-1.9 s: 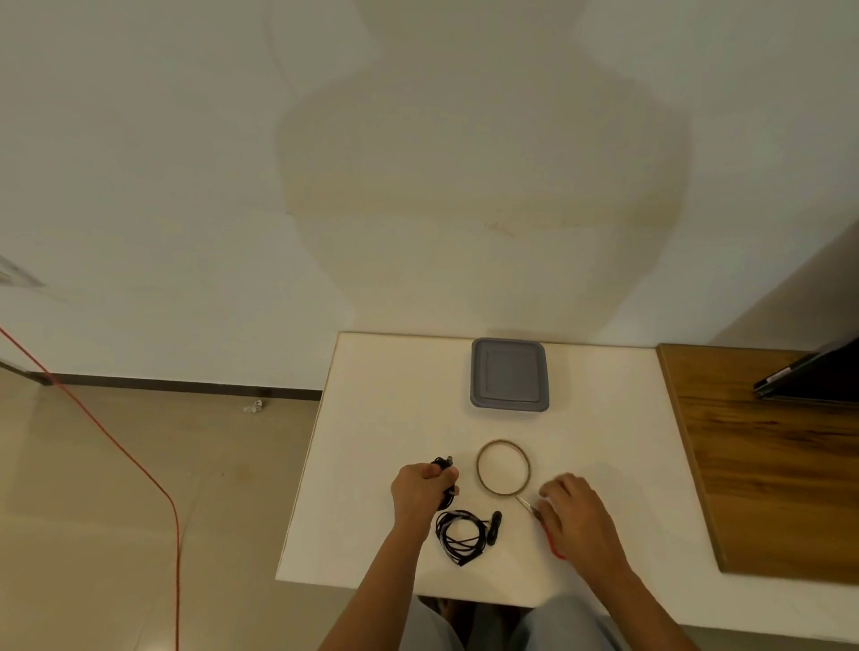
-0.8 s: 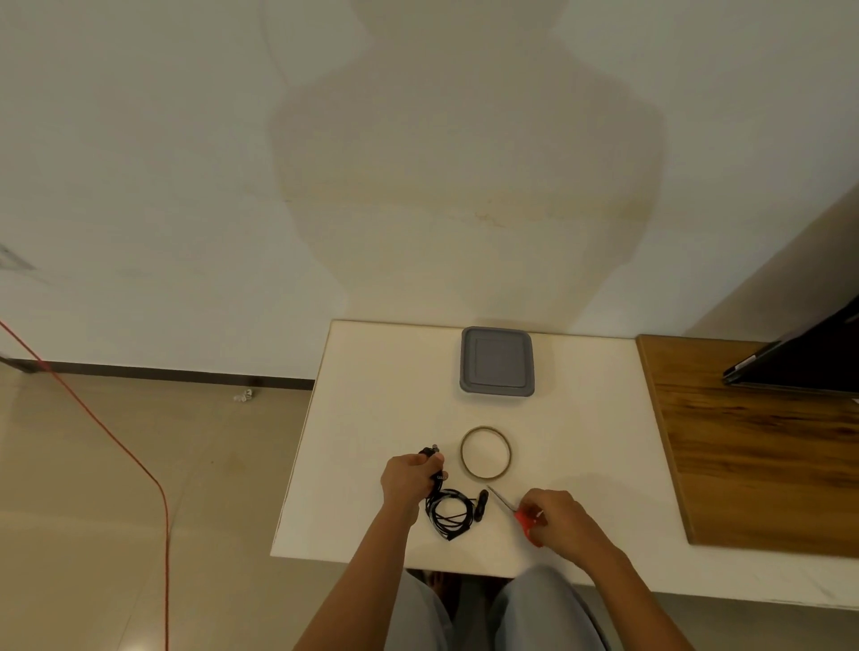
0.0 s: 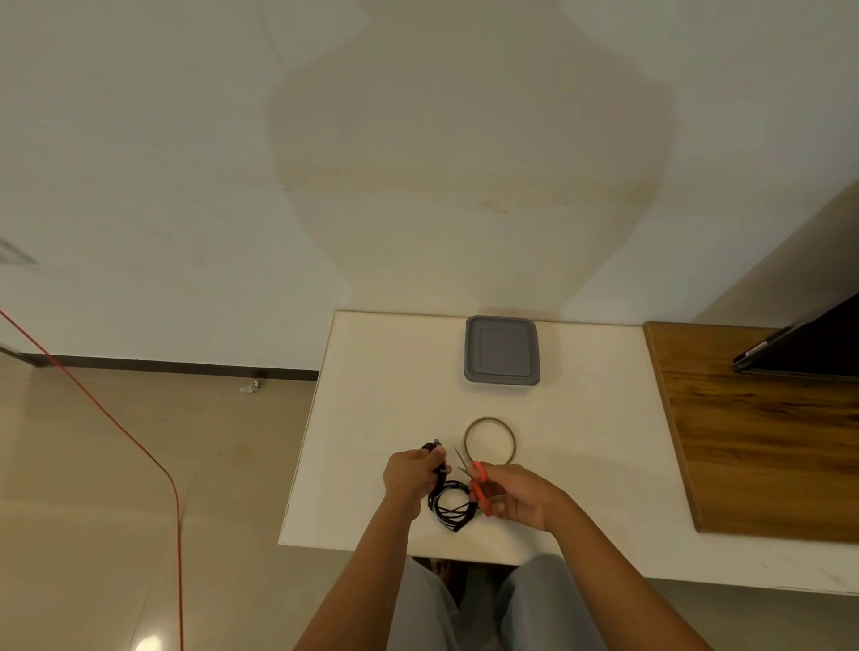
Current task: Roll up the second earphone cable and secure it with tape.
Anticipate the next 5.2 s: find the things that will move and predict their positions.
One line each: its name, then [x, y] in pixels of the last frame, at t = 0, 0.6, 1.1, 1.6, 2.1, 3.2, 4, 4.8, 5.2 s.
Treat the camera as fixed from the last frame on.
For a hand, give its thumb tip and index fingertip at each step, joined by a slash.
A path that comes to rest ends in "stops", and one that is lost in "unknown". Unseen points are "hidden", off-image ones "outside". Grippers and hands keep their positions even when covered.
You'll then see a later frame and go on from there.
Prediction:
black earphone cable: [436, 460] [431, 457] [420, 424] [421, 412] [443, 452] [438, 485] [459, 480] [466, 472] [460, 462]
red-handled scissors: [475, 481] [467, 466] [440, 451] [439, 458] stops
left hand: [443, 449]/[443, 462] [436, 444]/[436, 456] [421, 408]/[427, 418] [423, 396]/[432, 406] [443, 440]/[457, 438] [445, 461]/[447, 458] [451, 463]/[467, 462] [455, 470]/[460, 463] [460, 463]/[463, 466]
right hand: [465, 467]/[466, 483] [466, 472]/[467, 472] [452, 450]/[453, 462] [435, 403]/[436, 396] [465, 438]/[457, 435] [439, 477]/[433, 471] [460, 475]/[462, 495] [478, 454]/[462, 467] [472, 452]/[471, 462]

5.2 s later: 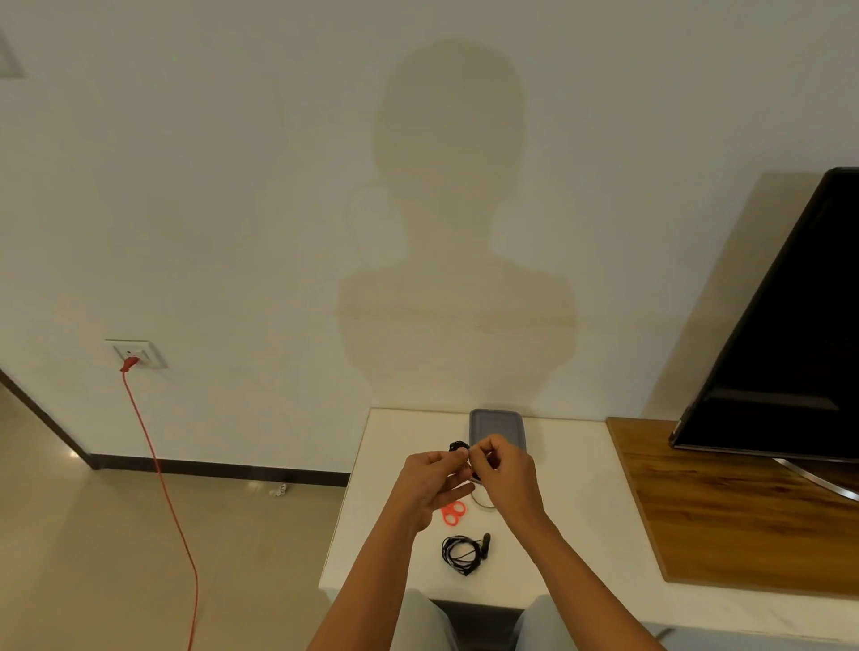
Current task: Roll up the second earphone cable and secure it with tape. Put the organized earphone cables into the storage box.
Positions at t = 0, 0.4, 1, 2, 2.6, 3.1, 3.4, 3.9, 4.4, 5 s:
black earphone cable: [466, 456] [473, 455] [469, 457] [466, 445] [458, 448] [462, 456] [454, 454] [456, 462] [434, 509] [411, 512]
left hand: [466, 454]/[468, 462] [466, 453]/[470, 459] [459, 455]/[464, 465] [446, 444]/[470, 453] [454, 446]/[463, 452] [454, 444]/[466, 454] [449, 443]/[458, 455] [449, 464]/[455, 467] [423, 514]/[433, 518] [408, 507]/[401, 497]
right hand: [473, 449]/[472, 456] [467, 455]/[466, 458] [465, 454]/[460, 457] [468, 452]/[465, 445] [469, 450]/[466, 449] [466, 447]/[474, 444] [461, 455]/[456, 453] [458, 470]/[456, 473] [477, 536]/[488, 527] [482, 491]/[489, 487]

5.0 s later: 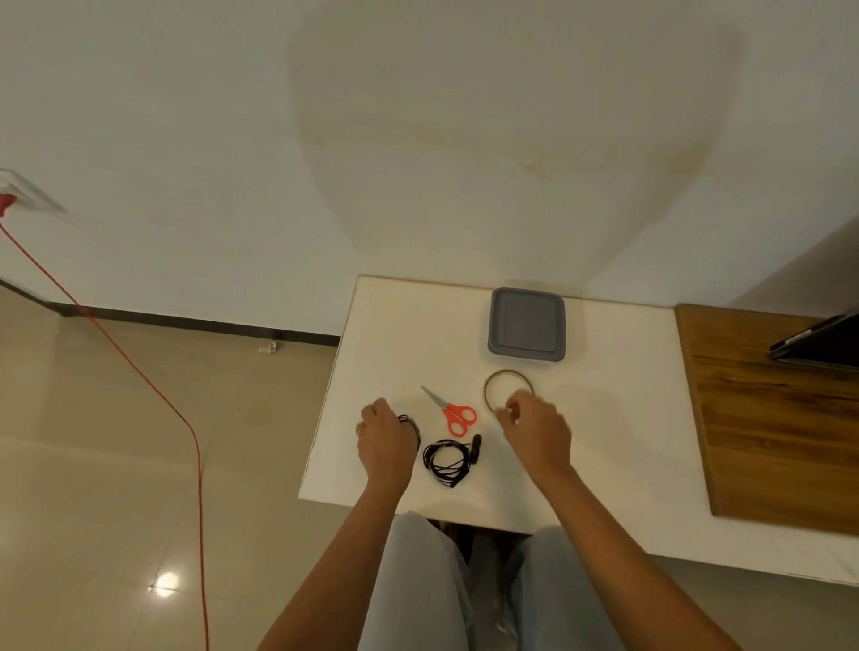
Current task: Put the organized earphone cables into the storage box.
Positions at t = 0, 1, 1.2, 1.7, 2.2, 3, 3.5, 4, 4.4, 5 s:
black earphone cable: [405, 434] [403, 426] [403, 426] [404, 441] [415, 442] [436, 402] [528, 308] [526, 321] [524, 325] hidden
black earphone cable: [450, 460] [450, 460] [450, 460] [448, 460] [480, 422] [523, 329] [526, 331] [526, 331] [526, 331] hidden
gray square lid: [528, 323] [598, 306] [630, 363] [617, 372] [617, 372] [617, 372] [617, 372] [617, 372] [602, 367] [547, 326]
left hand: [403, 418]/[395, 402] [485, 323]/[504, 341] [465, 341]/[476, 354] [399, 427]/[386, 418] [400, 439]/[392, 428] [427, 393]/[419, 390] [511, 309]/[512, 298] [497, 311]/[505, 300] [490, 330]/[490, 318] [489, 330]/[494, 327]
right hand: [501, 406]/[511, 400] [619, 334]/[611, 330] [653, 396]/[647, 389] [461, 441]/[488, 434] [497, 411]/[509, 394] [544, 323]/[556, 320] [539, 307]/[538, 297] [572, 306]/[569, 303] [580, 364]/[646, 373] [537, 312]/[541, 310]

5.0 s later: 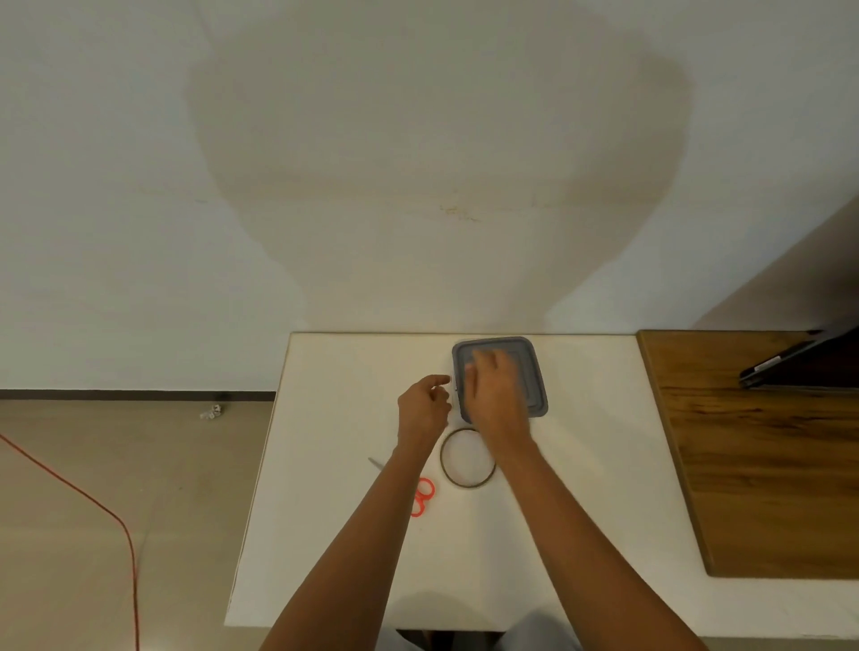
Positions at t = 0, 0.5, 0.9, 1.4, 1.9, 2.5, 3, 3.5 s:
red-handled scissors: [420, 494] [420, 494] [420, 494] [420, 494] [440, 512] [516, 480] [609, 426] [596, 394]
thin tape roll: [468, 458] [468, 458] [468, 458] [468, 458] [543, 463] [563, 383] stops
left hand: [438, 386]/[444, 380] [456, 354]/[448, 364] [452, 355]/[453, 378] [416, 379]/[407, 397] [427, 493]/[403, 490] [518, 464]/[504, 464] [504, 444]/[518, 395] [483, 425]/[510, 381]
right hand: [487, 363]/[492, 359] [530, 348]/[531, 371] [532, 347]/[532, 380] [573, 387]/[551, 411] [562, 481]/[567, 483] [551, 424]/[552, 426] [618, 423]/[610, 416] [598, 389]/[610, 395]

